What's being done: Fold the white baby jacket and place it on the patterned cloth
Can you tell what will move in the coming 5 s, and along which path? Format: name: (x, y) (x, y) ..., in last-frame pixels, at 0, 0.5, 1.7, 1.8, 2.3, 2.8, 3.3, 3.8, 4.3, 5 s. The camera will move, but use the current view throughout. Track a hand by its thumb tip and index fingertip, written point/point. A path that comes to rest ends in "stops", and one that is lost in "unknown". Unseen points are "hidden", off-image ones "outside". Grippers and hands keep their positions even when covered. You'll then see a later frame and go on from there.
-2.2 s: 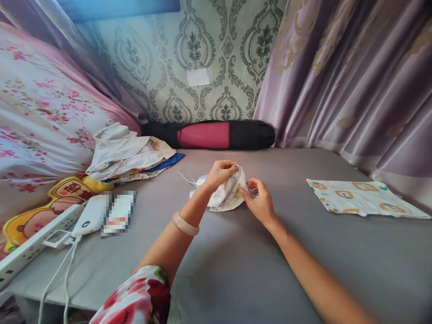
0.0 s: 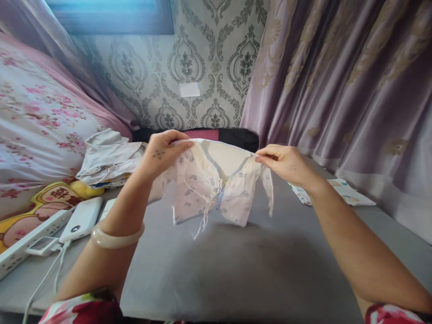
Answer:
white baby jacket with blue trim: (215, 183) (230, 169) (231, 174) (233, 169) (229, 166) (230, 171) (228, 196) (224, 217) (224, 216) (223, 201)
left hand: (196, 149)/(193, 148) (206, 142)/(202, 144) (209, 149)/(206, 151) (210, 148)/(207, 151) (206, 139)/(205, 142) (205, 140)/(205, 141) (189, 149)/(191, 149) (205, 182)/(207, 184) (208, 182)/(208, 184) (210, 173)/(208, 176)
right hand: (256, 157)/(252, 157) (257, 145)/(258, 149) (260, 155)/(257, 157) (259, 154)/(256, 156) (256, 141)/(254, 145) (259, 144)/(257, 147) (267, 154)/(267, 156) (241, 183)/(241, 184) (239, 184)/(240, 187) (237, 176)/(238, 179)

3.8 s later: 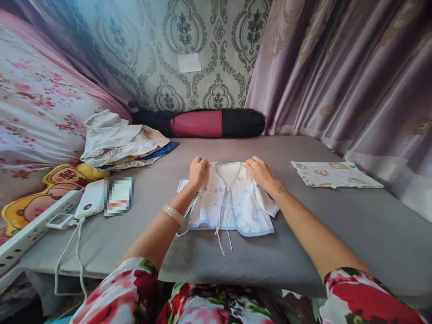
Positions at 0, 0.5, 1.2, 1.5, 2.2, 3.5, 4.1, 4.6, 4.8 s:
white baby jacket with blue trim: (228, 198) (228, 197) (226, 183) stops
left hand: (208, 164)/(210, 167) (212, 165)/(211, 167) (213, 156)/(211, 159) (212, 159)/(209, 160) (188, 172)/(185, 173) (172, 163)/(173, 161) (194, 201)/(191, 190) (189, 199)/(195, 194) (187, 199)/(193, 196)
right hand: (246, 165)/(245, 166) (243, 166)/(244, 170) (241, 158)/(242, 162) (242, 161)/(242, 163) (256, 177)/(259, 179) (281, 167)/(279, 162) (265, 205)/(261, 194) (266, 204)/(258, 193) (269, 204)/(260, 194)

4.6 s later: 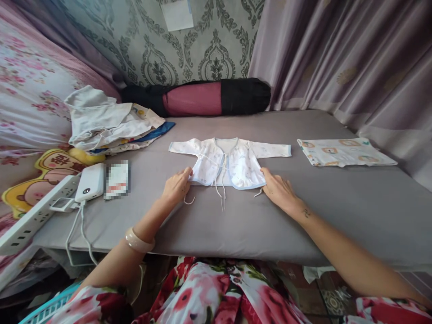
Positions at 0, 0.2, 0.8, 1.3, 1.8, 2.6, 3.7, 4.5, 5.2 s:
left hand: (188, 182)/(194, 176) (186, 181)/(192, 178) (212, 176)/(221, 173) (218, 179)/(213, 178) (224, 171)/(224, 176) (225, 170)/(220, 166) (200, 170)/(203, 169) (205, 170)/(210, 165) (210, 168)/(209, 159)
right hand: (268, 184)/(260, 174) (271, 184)/(262, 175) (240, 181)/(234, 181) (237, 164)/(238, 171) (239, 156)/(237, 161) (229, 176)/(223, 180) (226, 153)/(227, 153) (214, 138)/(211, 138) (194, 140)/(192, 142)

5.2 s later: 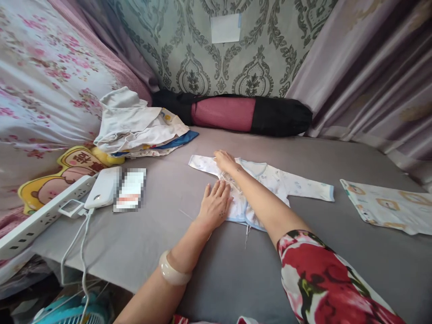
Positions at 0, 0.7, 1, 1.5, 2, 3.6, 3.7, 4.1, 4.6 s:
left hand: (231, 197)/(230, 185) (234, 205)/(246, 201) (245, 210)/(251, 209) (242, 209)/(249, 211) (239, 213)/(244, 215) (247, 208)/(235, 188) (248, 209)/(236, 189) (217, 184)/(216, 182) (219, 184)/(215, 188)
right hand: (216, 158)/(213, 158) (258, 169)/(252, 170) (260, 179)/(253, 177) (260, 181)/(254, 180) (258, 175)/(255, 170) (231, 174)/(227, 166) (233, 171)/(230, 163) (264, 169)/(259, 164) (290, 198)/(288, 206)

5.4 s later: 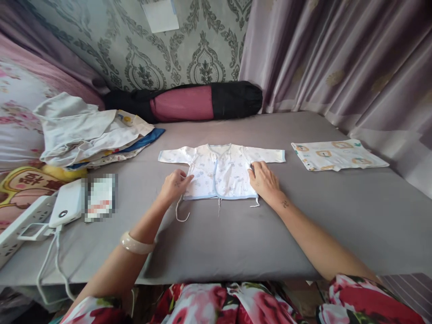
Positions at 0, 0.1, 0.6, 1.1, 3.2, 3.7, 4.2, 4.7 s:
left hand: (193, 176)/(186, 179) (194, 185)/(186, 184) (167, 177)/(161, 183) (219, 176)/(224, 170) (246, 161)/(243, 152) (249, 161)/(243, 151) (251, 163)/(243, 149) (235, 157)/(233, 150)
right hand: (250, 170)/(251, 167) (243, 174)/(243, 166) (230, 189)/(230, 175) (231, 189)/(230, 175) unknown

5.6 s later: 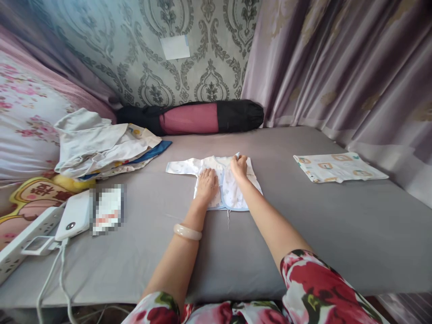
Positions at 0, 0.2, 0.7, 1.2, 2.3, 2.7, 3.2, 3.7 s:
left hand: (215, 177)/(217, 173) (214, 177)/(216, 171) (211, 178)/(216, 169) (214, 177)/(219, 170) (228, 184)/(228, 174) (229, 186)/(227, 175) (225, 183)/(224, 174) (220, 180)/(217, 175)
right hand: (235, 156)/(235, 156) (226, 159)/(226, 160) (220, 166)/(220, 162) (218, 170)/(218, 163) (227, 169)/(230, 161) (237, 168)/(242, 160) (240, 167)/(246, 159) (236, 164)/(242, 158)

